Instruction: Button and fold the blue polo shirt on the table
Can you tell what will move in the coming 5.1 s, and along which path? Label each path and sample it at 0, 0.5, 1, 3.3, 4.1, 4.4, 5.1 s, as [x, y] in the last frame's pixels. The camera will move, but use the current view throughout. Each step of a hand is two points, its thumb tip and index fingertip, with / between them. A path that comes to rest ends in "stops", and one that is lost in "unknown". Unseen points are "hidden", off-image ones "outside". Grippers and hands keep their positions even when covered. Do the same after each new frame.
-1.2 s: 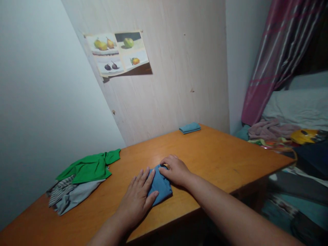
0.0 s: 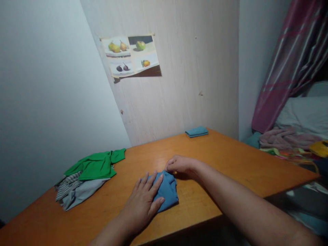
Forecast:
right hand: [169, 172]/[170, 173] [167, 173]/[166, 171] [169, 170]/[166, 171] [169, 173]/[169, 175] [169, 183]/[174, 180] [169, 185]/[173, 183] [172, 176]/[175, 174]

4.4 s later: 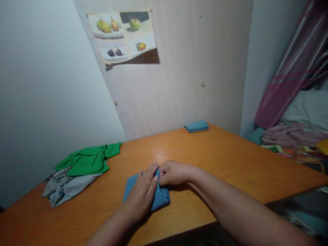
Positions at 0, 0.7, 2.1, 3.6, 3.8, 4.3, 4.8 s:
blue polo shirt: [158, 193] [162, 193] [161, 194] [148, 191] [139, 196] [148, 187] [149, 188]
left hand: [157, 180]/[159, 166] [162, 186]/[162, 167] [162, 187]/[163, 171] [123, 192]/[128, 178] [127, 193]/[130, 177] [122, 191]/[131, 182] [123, 195]/[128, 190]
right hand: [162, 185]/[167, 182] [166, 174]/[170, 173] [164, 163]/[164, 168] [159, 157]/[162, 165] [139, 183]/[142, 173] [152, 180]/[155, 172] [153, 182]/[155, 172]

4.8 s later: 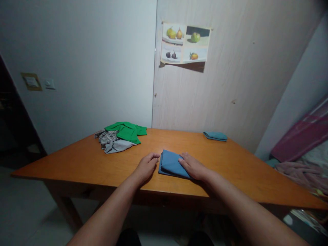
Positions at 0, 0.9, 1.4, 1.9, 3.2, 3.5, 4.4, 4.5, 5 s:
blue polo shirt: [173, 165] [175, 165] [175, 166] [174, 164] [182, 160] [180, 159] [180, 161] stops
left hand: [158, 160]/[161, 160] [163, 159]/[162, 163] [164, 157]/[163, 160] [159, 153]/[160, 154] [180, 167]/[182, 163] [181, 170]/[178, 169] [157, 161]/[160, 164] [157, 161]/[160, 161] [175, 169]/[175, 163]

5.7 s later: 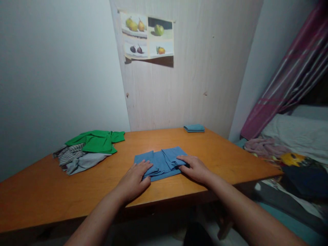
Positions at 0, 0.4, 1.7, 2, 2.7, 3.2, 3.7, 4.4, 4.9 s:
left hand: [149, 178]/[153, 165] [151, 175]/[152, 164] [153, 165]/[151, 164] unknown
right hand: [180, 167]/[177, 158] [184, 157]/[179, 160] [174, 159]/[175, 160] [182, 150]/[183, 154] [204, 147]/[205, 151] [210, 157]/[207, 152] [191, 147]/[189, 145] [193, 154]/[196, 150] [223, 144]/[217, 146]

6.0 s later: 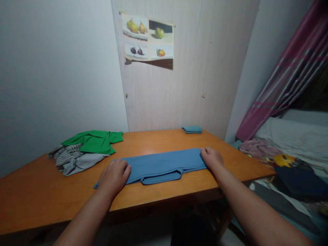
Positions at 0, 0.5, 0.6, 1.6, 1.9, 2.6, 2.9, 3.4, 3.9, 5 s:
left hand: [130, 166]/[126, 171] [130, 166]/[126, 171] [130, 166]/[126, 171] [129, 168]/[126, 171] [129, 167]/[126, 171] [136, 182]/[139, 173] [136, 180]/[139, 174] [115, 171]/[120, 166] [111, 151]/[115, 150] [121, 144]/[122, 146]
right hand: [203, 149]/[204, 154] [202, 149]/[203, 154] [202, 149]/[203, 154] [202, 150]/[204, 156] [202, 149]/[204, 156] [188, 172]/[184, 165] [186, 169]/[182, 163] [200, 156]/[198, 155] [196, 138]/[194, 137] [183, 136]/[185, 137]

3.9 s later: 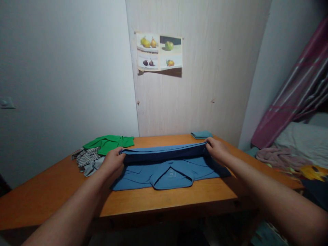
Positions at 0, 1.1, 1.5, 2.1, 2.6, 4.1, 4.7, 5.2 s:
left hand: [125, 155]/[128, 154] [133, 148]/[134, 150] [132, 150]/[131, 152] [134, 147]/[132, 148] [144, 155]/[144, 155] [155, 160]/[158, 159] [152, 147]/[154, 146] [153, 143]/[153, 144]
right hand: [207, 144]/[205, 143] [193, 141]/[195, 142] [197, 143]/[195, 141] [193, 142]/[192, 143] [190, 149]/[188, 148] [189, 154]/[184, 154] [184, 145]/[180, 143] [182, 142]/[178, 141]

